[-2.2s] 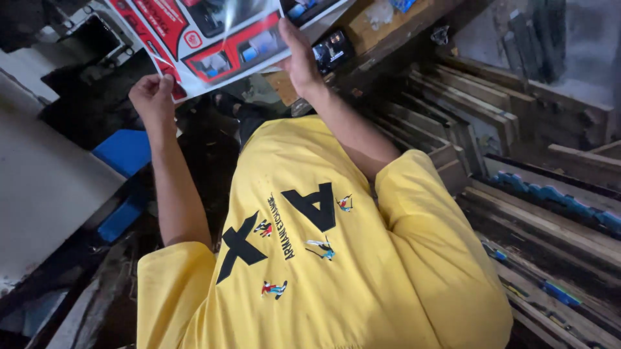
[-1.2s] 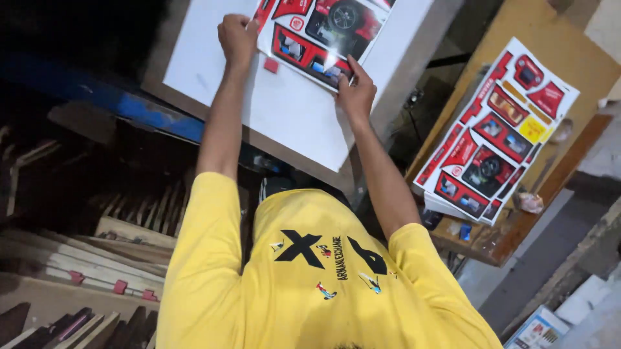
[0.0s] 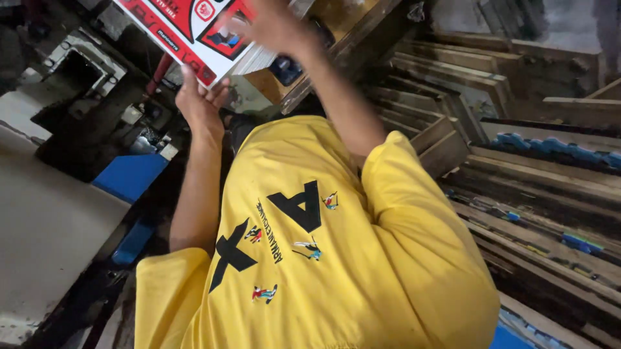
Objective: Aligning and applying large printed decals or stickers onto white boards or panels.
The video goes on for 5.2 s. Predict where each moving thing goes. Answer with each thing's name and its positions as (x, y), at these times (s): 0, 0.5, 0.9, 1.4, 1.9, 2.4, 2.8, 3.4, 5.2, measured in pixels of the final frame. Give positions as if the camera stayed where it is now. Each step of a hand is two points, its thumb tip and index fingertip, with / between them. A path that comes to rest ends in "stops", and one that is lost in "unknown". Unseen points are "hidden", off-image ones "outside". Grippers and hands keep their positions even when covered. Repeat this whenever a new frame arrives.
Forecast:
red car decal sheet: (199, 29) (183, 35) (78, 86) (55, 76) hidden hidden hidden outside hidden
red car decal sheet: hidden hidden outside outside outside outside (226, 8) (123, 38) hidden
left hand: (185, 70)/(205, 75) (136, 59)/(148, 51) (86, 133)/(107, 128) (47, 106)/(46, 109) (5, 309)/(124, 190) outside/(296, 327) (193, 52)/(214, 53) (60, 96)/(88, 93) (169, 29)/(189, 34)

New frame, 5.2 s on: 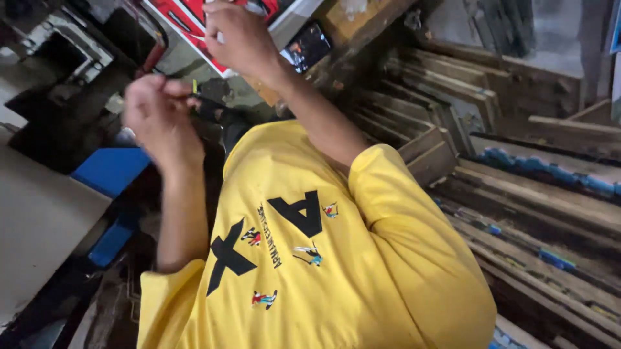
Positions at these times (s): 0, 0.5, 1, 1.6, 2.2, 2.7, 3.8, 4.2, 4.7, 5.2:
red car decal sheet: (199, 24) (150, 42) (17, 81) outside hidden hidden hidden hidden hidden hidden
red car decal sheet: hidden outside outside outside outside (181, 10) outside hidden hidden hidden
red car decal sheet: hidden hidden hidden hidden hidden hidden outside outside outside (159, 24)
left hand: (146, 94)/(167, 94) (119, 77)/(133, 72) (31, 118)/(42, 122) outside (214, 75)/(221, 71) (135, 38)/(140, 25) (18, 138)/(18, 146) (3, 201)/(22, 191) (206, 60)/(216, 62) (124, 44)/(130, 32)
right hand: (208, 36)/(217, 37) outside (86, 46)/(59, 16) (155, 44)/(132, 26) (211, 48)/(198, 6) outside (60, 73)/(24, 65) (198, 16)/outside (209, 32)/outside unknown

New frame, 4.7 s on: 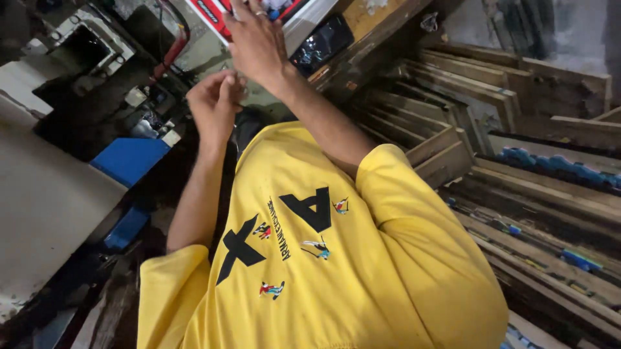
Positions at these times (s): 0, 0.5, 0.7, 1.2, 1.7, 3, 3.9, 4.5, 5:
red car decal sheet: (238, 12) (199, 46) (126, 74) (85, 75) outside hidden hidden hidden hidden
red car decal sheet: hidden hidden outside outside outside (211, 31) (100, 55) hidden hidden
left hand: (227, 76)/(236, 78) (157, 62)/(161, 51) (81, 119)/(96, 111) (71, 116)/(76, 118) (25, 145)/(35, 138) (177, 53)/(182, 44) (65, 89)/(73, 101) (150, 85)/(149, 82) (220, 25)/(227, 23)

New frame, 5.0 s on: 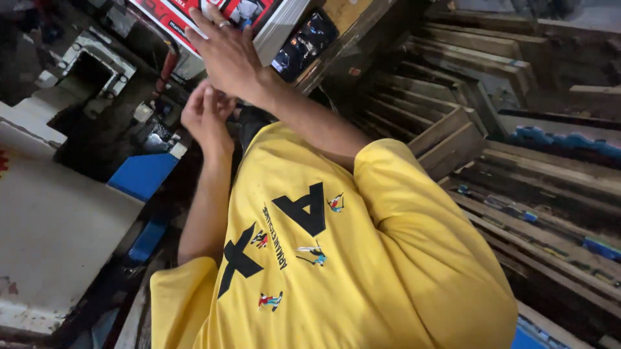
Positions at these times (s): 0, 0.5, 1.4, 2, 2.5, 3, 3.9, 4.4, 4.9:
red car decal sheet: (199, 17) (162, 59) (80, 105) hidden hidden hidden hidden hidden hidden
red car decal sheet: hidden hidden outside outside (182, 17) (142, 38) outside hidden hidden
left hand: (204, 87)/(211, 82) (115, 99)/(113, 80) (75, 129)/(75, 140) (166, 127)/(167, 123) (205, 61)/(224, 61) (98, 76)/(106, 59) (27, 142)/(33, 145) outside (245, 55)/(248, 59)
right hand: (208, 62)/(190, 27) (242, 7)/(238, 0) (114, 74)/(79, 60) (214, 24)/outside (204, 45)/(195, 17) outside (58, 71)/(21, 52) (235, 5)/outside (230, 15)/outside

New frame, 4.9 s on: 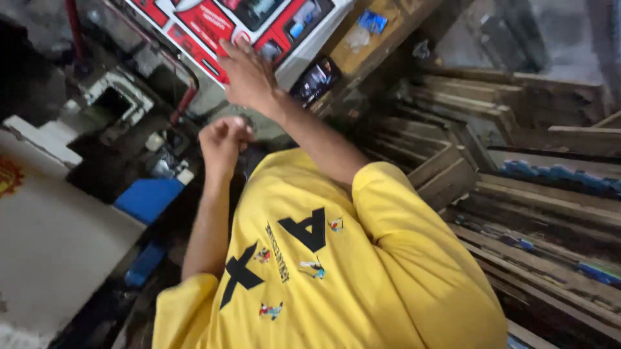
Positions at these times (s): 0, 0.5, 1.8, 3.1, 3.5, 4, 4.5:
red car decal sheet: (243, 24) (209, 74) (24, 178) hidden hidden hidden hidden
red car decal sheet: hidden hidden outside (224, 27) (141, 93) (107, 135) hidden
left hand: (242, 121)/(244, 124) (179, 104)/(181, 99) (60, 225)/(49, 221) (182, 61)/(183, 51) (138, 138)/(150, 144) (120, 167)/(118, 174) (350, 236)/(403, 213)

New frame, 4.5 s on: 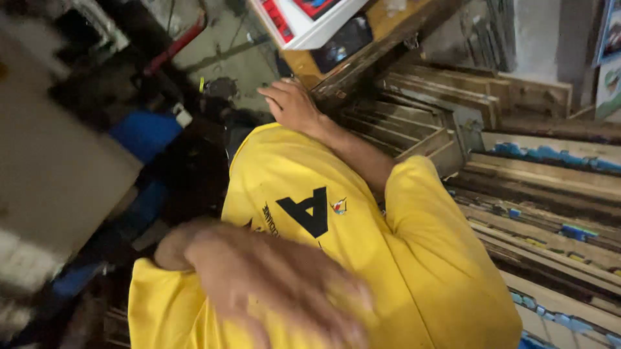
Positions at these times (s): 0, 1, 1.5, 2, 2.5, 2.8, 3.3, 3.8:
red car decal sheet: (301, 14) outside (11, 81) outside stops
red car decal sheet: hidden hidden outside outside outside outside (256, 7) (83, 50)
left hand: (267, 303)/(325, 281) (160, 30)/(175, 53) (46, 107)/(67, 114) unknown

